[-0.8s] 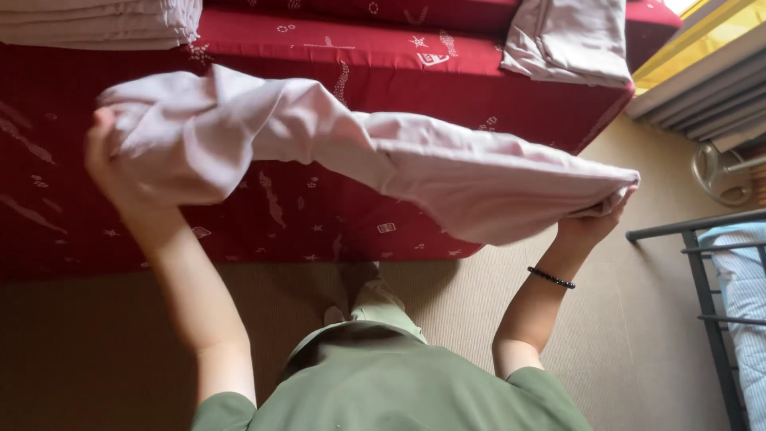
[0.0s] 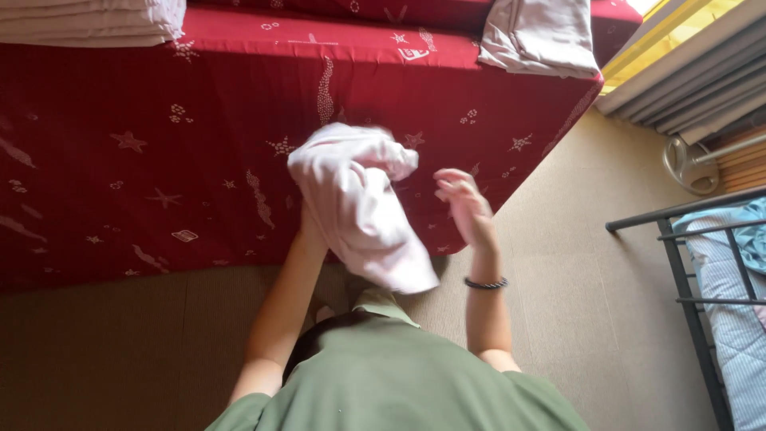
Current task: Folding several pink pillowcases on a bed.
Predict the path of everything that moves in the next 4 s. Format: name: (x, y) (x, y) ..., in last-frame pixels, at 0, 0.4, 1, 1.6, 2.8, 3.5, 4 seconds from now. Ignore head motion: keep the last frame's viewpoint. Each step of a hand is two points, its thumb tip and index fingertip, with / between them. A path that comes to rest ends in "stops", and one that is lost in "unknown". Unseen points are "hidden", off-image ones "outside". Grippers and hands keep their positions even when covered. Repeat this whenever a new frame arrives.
pink pillowcase: (357, 201) (336, 236) (361, 214) (391, 219) (348, 200) (360, 138) (326, 109)
left hand: (316, 170)/(342, 155) (333, 224)/(340, 215) (324, 200)/(335, 192) (336, 201)/(332, 174) (167, 171)/(198, 153) (161, 62)/(190, 61) (127, 47)/(140, 62)
right hand: (458, 201)/(436, 200) (352, 248)/(345, 224) (408, 229)/(398, 202) (463, 217)/(405, 184) (488, 175)/(488, 159) (527, 71)/(521, 47) unknown

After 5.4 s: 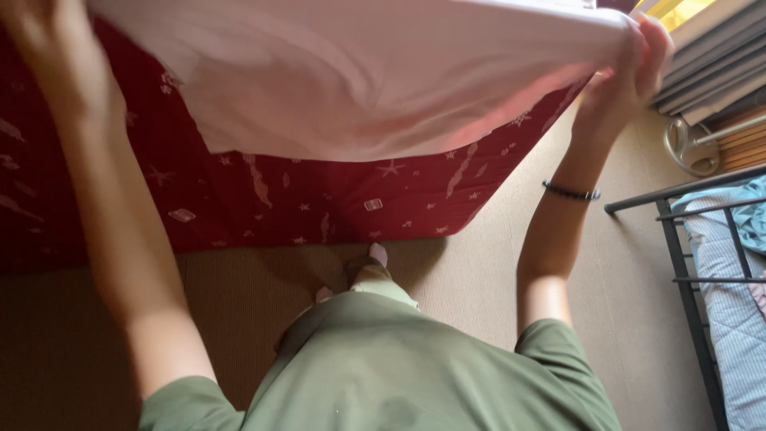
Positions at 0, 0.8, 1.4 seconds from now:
pink pillowcase: (353, 74) (340, 223) (386, 103)
right hand: (633, 40)/(637, 25) (386, 116)/(381, 109) (441, 48)/(429, 31)

